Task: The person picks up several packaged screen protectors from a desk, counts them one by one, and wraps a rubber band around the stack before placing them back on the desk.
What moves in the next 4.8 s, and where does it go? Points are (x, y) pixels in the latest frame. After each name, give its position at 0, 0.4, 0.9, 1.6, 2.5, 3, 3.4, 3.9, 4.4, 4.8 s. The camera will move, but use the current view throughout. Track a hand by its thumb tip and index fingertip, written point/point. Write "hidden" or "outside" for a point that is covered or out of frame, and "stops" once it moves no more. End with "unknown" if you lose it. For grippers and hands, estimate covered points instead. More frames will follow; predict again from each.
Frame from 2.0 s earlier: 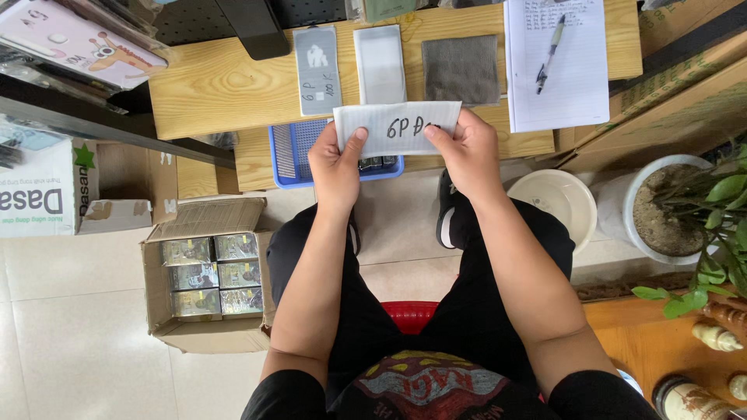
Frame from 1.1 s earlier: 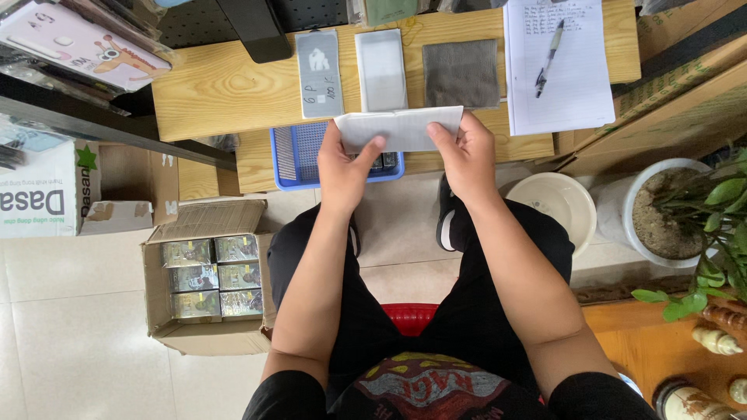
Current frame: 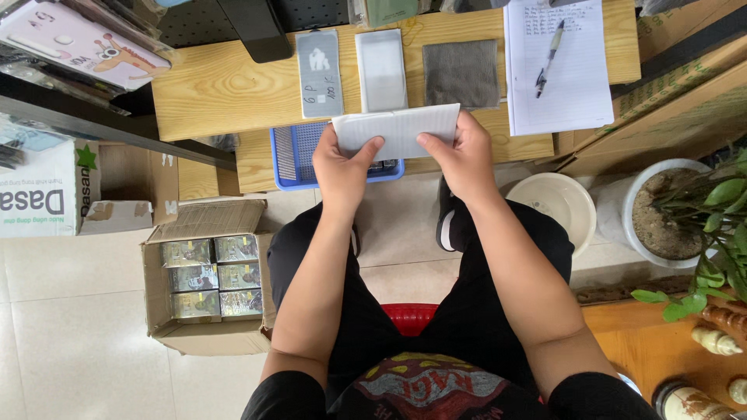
white sleeve marked 6P Đen: (396, 132) (391, 128) (402, 115) (376, 78) (374, 79) (379, 61) stops
translucent sleeve marked 6P 100K: (319, 73) (319, 73) (319, 73) (319, 73) (319, 75) (323, 90) (389, 100) (370, 124) stops
left hand: (382, 141)/(357, 135) (357, 138)/(352, 132) (353, 134)/(338, 117) (391, 155)/(389, 144) (316, 115)/(318, 139) (323, 129)/(321, 134) (397, 149)/(389, 147) (320, 94)/(401, 93) (323, 101)/(406, 109) (324, 105)/(410, 117)
right hand: (417, 141)/(433, 132) (427, 136)/(431, 128) (444, 123)/(442, 128) (402, 117)/(395, 109) (400, 126)/(402, 118) (406, 140)/(404, 134) (401, 133)/(407, 143) (382, 152)/(381, 163) (373, 158)/(382, 178) (382, 177)/(382, 178)

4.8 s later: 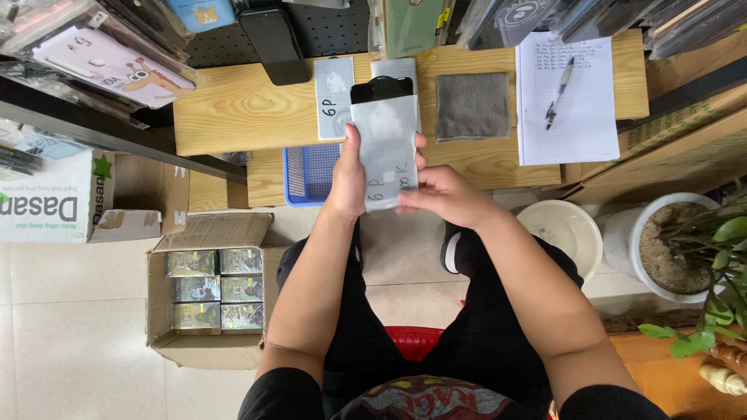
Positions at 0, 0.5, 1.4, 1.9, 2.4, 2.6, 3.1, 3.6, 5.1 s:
translucent sleeve marked 6P 100K: (386, 153) (435, 196) (448, 218) (427, 241) (415, 238) (409, 235) hidden hidden hidden
black screen protector with gorilla print: (385, 133) (440, 177) (494, 133) (439, 176) (417, 180) (413, 176) (394, 167) (358, 145) (370, 152)
left hand: (344, 132)/(426, 146) (404, 148)/(472, 185) (433, 172)/(493, 193) (407, 152)/(472, 184) (385, 141)/(447, 160) (381, 136)/(442, 152) (363, 130)/(419, 134) (314, 120)/(386, 116) (330, 123)/(399, 122)
right hand: (395, 202)/(395, 202) (474, 176)/(429, 120) (559, 92)/(516, 68) (483, 129)/(453, 111) (457, 146)/(438, 113) (441, 166)/(437, 113) (408, 207)/(388, 161) (368, 261)/(346, 222) (376, 261)/(350, 220)

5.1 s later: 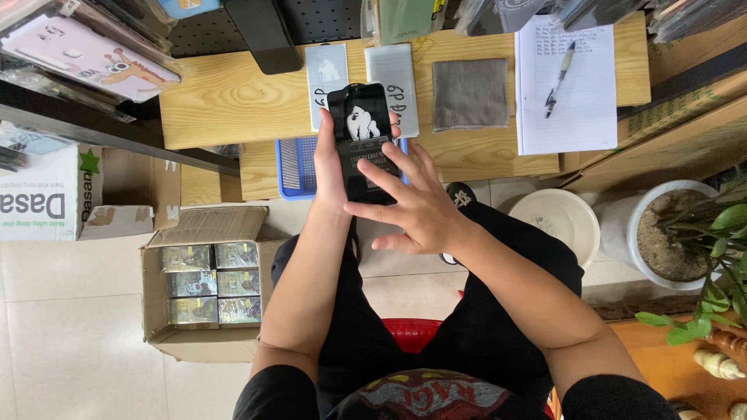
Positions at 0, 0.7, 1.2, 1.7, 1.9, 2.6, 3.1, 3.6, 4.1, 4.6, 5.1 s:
black screen protector with gorilla print: (364, 145) (416, 181) (412, 177) (404, 170) (401, 167) (370, 146) (330, 130) (340, 128) (339, 131) (336, 133) (350, 134)
left hand: (322, 115)/(394, 113) (399, 144)/(441, 167) (391, 140)/(422, 129) (373, 135)/(428, 147) (366, 137)/(427, 145) (323, 116)/(391, 105) (284, 110)/(333, 84) (290, 113)/(314, 81) (289, 114)/(317, 87) (286, 114)/(317, 86) (299, 112)/(323, 83)
right hand: (372, 258)/(344, 216) (435, 184)/(407, 133) (422, 181)/(409, 122) (430, 165)/(429, 109) (430, 167)/(435, 103) (409, 184)/(397, 131) (399, 209)/(377, 171) (386, 227)/(365, 184) (399, 214)/(374, 175) (398, 216)/(382, 169) (389, 236)/(365, 195)

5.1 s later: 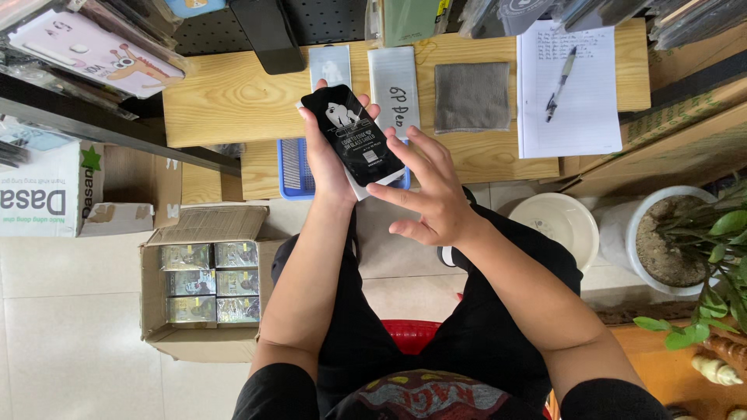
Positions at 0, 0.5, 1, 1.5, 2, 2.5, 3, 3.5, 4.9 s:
translucent sleeve marked 6P 100K: (360, 189) (352, 160) (388, 164) (408, 182) (368, 170) (374, 173) (383, 149) (392, 125) (384, 122)
black screen protector with gorilla print: (353, 135) (364, 137) (401, 159) (424, 177) (382, 146) (389, 148) (367, 140) (413, 172) (411, 170)
left hand: (303, 113)/(326, 85) (323, 109)/(339, 90) (372, 127)/(389, 100) (421, 154)/(425, 116) (343, 123)/(351, 91) (354, 126)/(361, 90) (318, 102)/(389, 84) (392, 137)/(426, 134) (385, 139)/(435, 140)
right hand: (391, 237)/(368, 196) (391, 243)/(367, 198) (414, 199)/(390, 160) (450, 159)/(430, 113) (439, 184)/(425, 114) (441, 189)/(423, 114) (380, 253)/(351, 211) (426, 179)/(401, 133) (447, 168)/(433, 112)

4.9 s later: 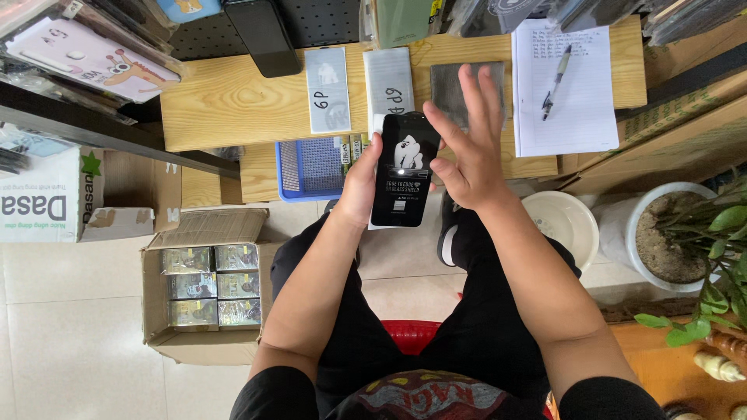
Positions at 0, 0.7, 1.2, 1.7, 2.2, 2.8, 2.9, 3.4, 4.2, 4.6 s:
translucent sleeve marked 6P 100K: (378, 123) (400, 137) (417, 151) (425, 160) (427, 155) (399, 139) (388, 136) (401, 141) stops
black screen protector with gorilla print: (405, 170) (421, 175) (430, 179) (438, 165) (440, 149) (443, 151) (466, 148) (452, 161) stops
left hand: (378, 139)/(429, 139) (404, 148)/(432, 142) (421, 164)/(447, 138) (426, 175)/(448, 146) (427, 168)/(444, 142) (396, 146)/(406, 120) (383, 144)/(392, 121) (407, 150)/(417, 128) stops
right hand: (440, 167)/(425, 112) (467, 164)/(465, 89) (478, 153)/(476, 82) (483, 141)/(468, 78) (494, 139)/(469, 79) (485, 119)/(459, 83) (515, 106)/(466, 79) (503, 123)/(441, 103) (497, 113)/(436, 99) (495, 111)/(432, 97)

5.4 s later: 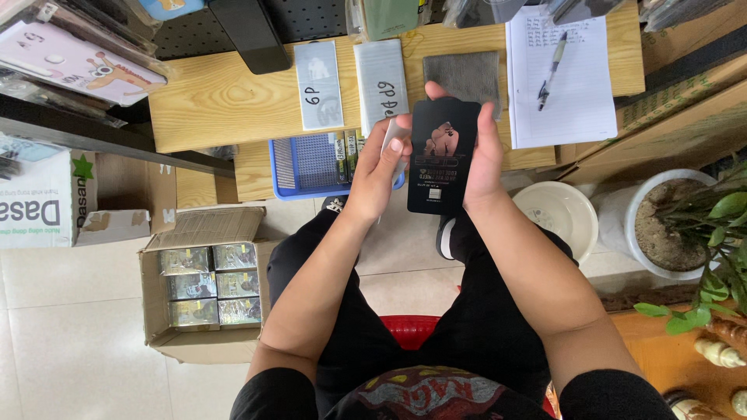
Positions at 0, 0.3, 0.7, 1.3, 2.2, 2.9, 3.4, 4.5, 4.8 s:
black screen protector with gorilla print: (442, 156) (443, 156) (442, 156) (441, 155) (465, 122) (481, 102) (466, 107) hidden hidden
left hand: (397, 147)/(411, 126) (396, 147)/(412, 126) (394, 146)/(411, 126) (393, 143)/(410, 124) (392, 139)/(378, 164) (388, 147)/(393, 135) (400, 145)/(403, 138) (393, 136)/(395, 133) (356, 123)/(360, 116)
right hand: (490, 112)/(427, 93) (494, 119)/(429, 94) (490, 116)/(426, 95) (487, 112)/(426, 93) (520, 79)/(491, 65) (557, 78)/(522, 67) (531, 85)/(515, 69) (395, 156)/(397, 119) (391, 174)/(403, 165)

